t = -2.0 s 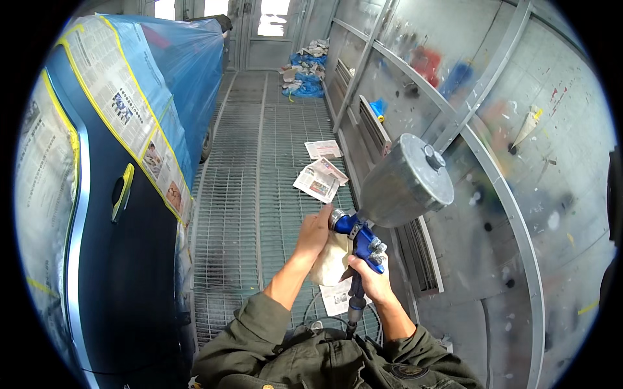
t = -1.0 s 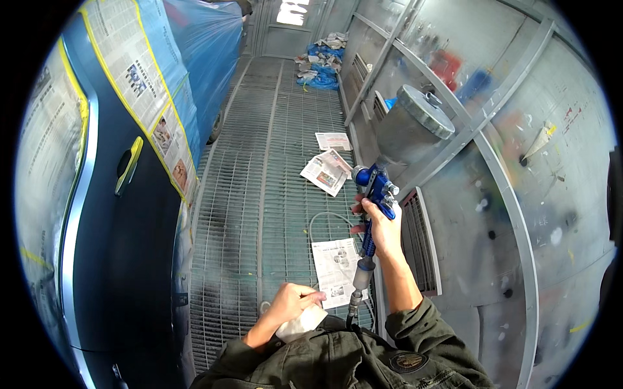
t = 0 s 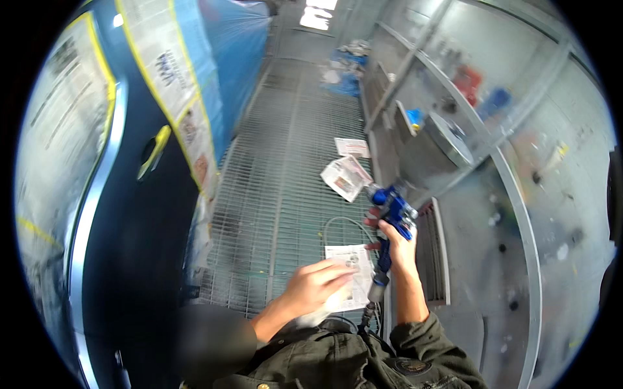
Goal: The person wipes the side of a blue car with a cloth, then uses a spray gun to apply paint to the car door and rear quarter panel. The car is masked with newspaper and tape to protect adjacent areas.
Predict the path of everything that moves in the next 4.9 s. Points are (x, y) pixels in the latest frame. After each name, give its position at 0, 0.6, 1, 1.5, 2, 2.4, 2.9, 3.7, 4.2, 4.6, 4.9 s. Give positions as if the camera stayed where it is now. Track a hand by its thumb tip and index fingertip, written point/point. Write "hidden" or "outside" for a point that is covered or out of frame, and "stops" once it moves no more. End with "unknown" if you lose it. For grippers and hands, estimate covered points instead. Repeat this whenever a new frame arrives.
blue spray gun with grey paint cup: (401, 197) (407, 216) (396, 229) (337, 335) outside outside outside hidden hidden outside outside
cream wiping cloth: (311, 313) (352, 278) (341, 334) outside outside outside outside hidden hidden hidden hidden
left hand: (349, 279)/(354, 270) (405, 254)/(406, 244) (350, 304)/(336, 291) outside outside outside outside unknown
right hand: (384, 222)/(383, 206) (385, 255)/(386, 240) (388, 258)/(382, 247) (349, 359)/(335, 353) outside outside outside unknown

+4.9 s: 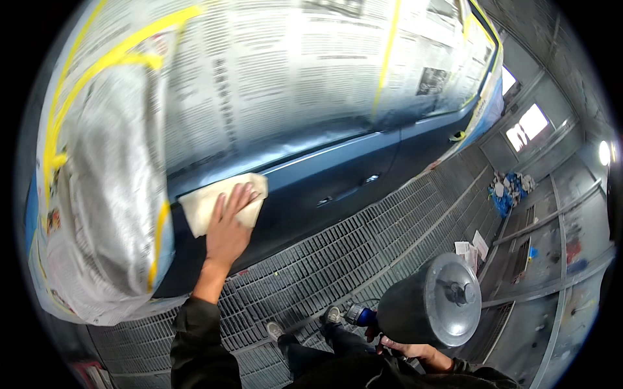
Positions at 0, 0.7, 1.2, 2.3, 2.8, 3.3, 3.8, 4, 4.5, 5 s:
blue spray gun with grey paint cup: (394, 316) (445, 291) (410, 288) (356, 271) (373, 262) (367, 261) (365, 267) (366, 267) (377, 266) (366, 270)
cream wiping cloth: (222, 202) (369, 138) (285, 173) (229, 207) (369, 144) (324, 179) (324, 184) (330, 191) (332, 188) (295, 203)
left hand: (248, 222)/(252, 193) (372, 157)/(385, 140) (288, 200)/(307, 175) (251, 201)/(243, 190) (377, 160)/(387, 144) (330, 186)/(342, 171) (331, 188)/(340, 176) (335, 197)/(349, 186) (337, 198)/(350, 186) (312, 200)/(310, 188)
right hand: (384, 340)/(374, 321) (433, 308)/(426, 293) (399, 305)/(390, 298) (351, 290)/(345, 285) (365, 279)/(359, 279) (362, 279)/(356, 278) (359, 284)/(355, 283) (360, 284)/(355, 283) (368, 280)/(363, 281) (362, 283)/(357, 286)

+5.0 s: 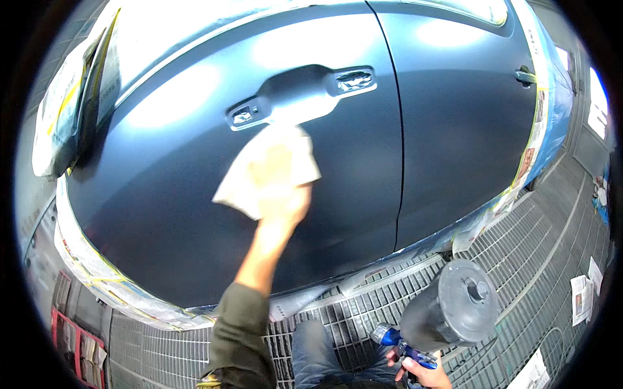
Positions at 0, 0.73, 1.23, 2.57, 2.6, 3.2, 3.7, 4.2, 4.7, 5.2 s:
blue spray gun with grey paint cup: (421, 329) (421, 319) (403, 315) (411, 333) (417, 332) (431, 289) (387, 245) (367, 252) (390, 310) (407, 349)
cream wiping cloth: (267, 169) (121, 201) (276, 58) (358, 67) (371, 84) (172, 194) (99, 202) (140, 257) (131, 239) (217, 198)
left hand: (304, 175)/(287, 145) (141, 184)/(123, 172) (311, 65)/(302, 35) (373, 85)/(387, 60) (387, 99)/(403, 74) (204, 185)/(173, 168) (101, 178)/(91, 174) (137, 238)/(130, 247) (139, 221)/(123, 220) (238, 204)/(226, 182)
right hand: (405, 355)/(394, 359) (397, 353)/(393, 348) (382, 352)/(382, 349) (394, 359)/(391, 347) (399, 357)/(396, 346) (411, 345)/(409, 339) (371, 334)/(376, 323) (364, 334)/(372, 321) (374, 361)/(385, 344) (381, 377)/(392, 354)

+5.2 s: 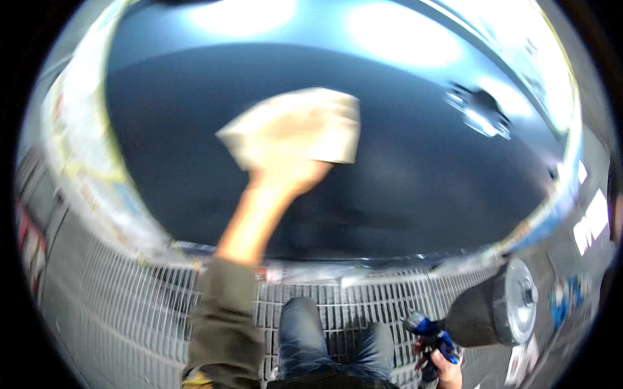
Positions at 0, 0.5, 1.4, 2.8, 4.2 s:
blue spray gun with grey paint cup: (454, 329) (471, 327) (442, 311) (419, 343) (423, 366)
cream wiping cloth: (294, 126) (406, 121) (112, 140) (106, 187) (421, 222)
left hand: (321, 145)/(315, 115) (412, 156)/(436, 135) (130, 113)/(103, 107) (121, 170)/(102, 164) (416, 235)/(436, 230)
right hand: (435, 353)/(429, 337) (456, 339)/(444, 328) (417, 338)/(409, 333) (392, 364)/(388, 356) (406, 373)/(399, 370)

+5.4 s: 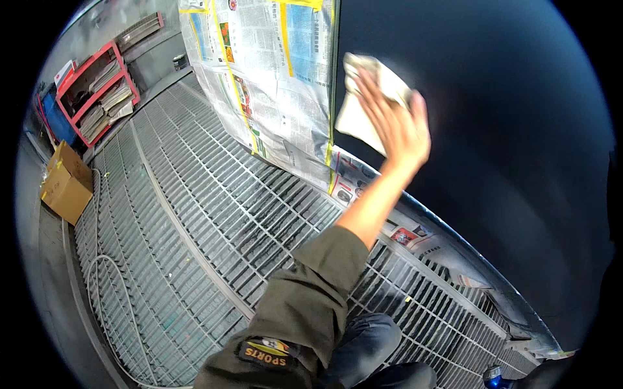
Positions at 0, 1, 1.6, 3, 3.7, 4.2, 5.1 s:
blue spray gun with grey paint cup: (498, 377) outside outside outside outside outside outside
cream wiping cloth: (370, 101) hidden (455, 198) (464, 156) (514, 197) (542, 295) (387, 159)
left hand: (419, 95)/(368, 74) outside (483, 232)/(484, 193) (496, 202)/(494, 149) (501, 236)/(535, 215) (529, 302)/(542, 311) (365, 177)/(397, 184)

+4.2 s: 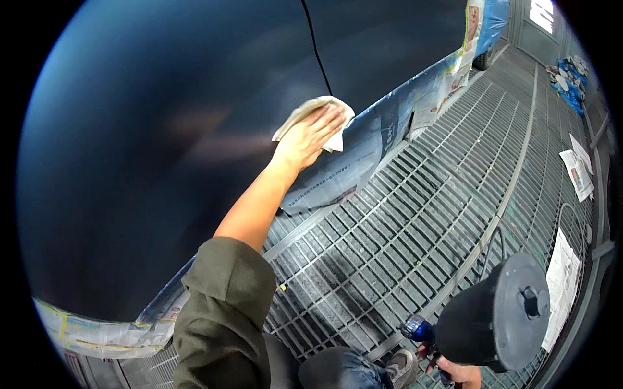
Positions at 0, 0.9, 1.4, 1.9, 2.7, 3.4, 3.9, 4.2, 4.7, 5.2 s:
blue spray gun with grey paint cup: (450, 333) (424, 330) (443, 316) (523, 343) hidden hidden hidden hidden hidden (536, 16)
cream wiping cloth: (315, 121) (140, 296) (224, 188) (147, 148) hidden hidden hidden outside hidden hidden
left hand: (320, 144)/(342, 118) (152, 312)/(157, 293) (238, 213)/(251, 185) (150, 183)/(177, 147) unknown
right hand: (438, 358)/(434, 333) (414, 359)/(403, 345) (424, 355)/(419, 340) unknown

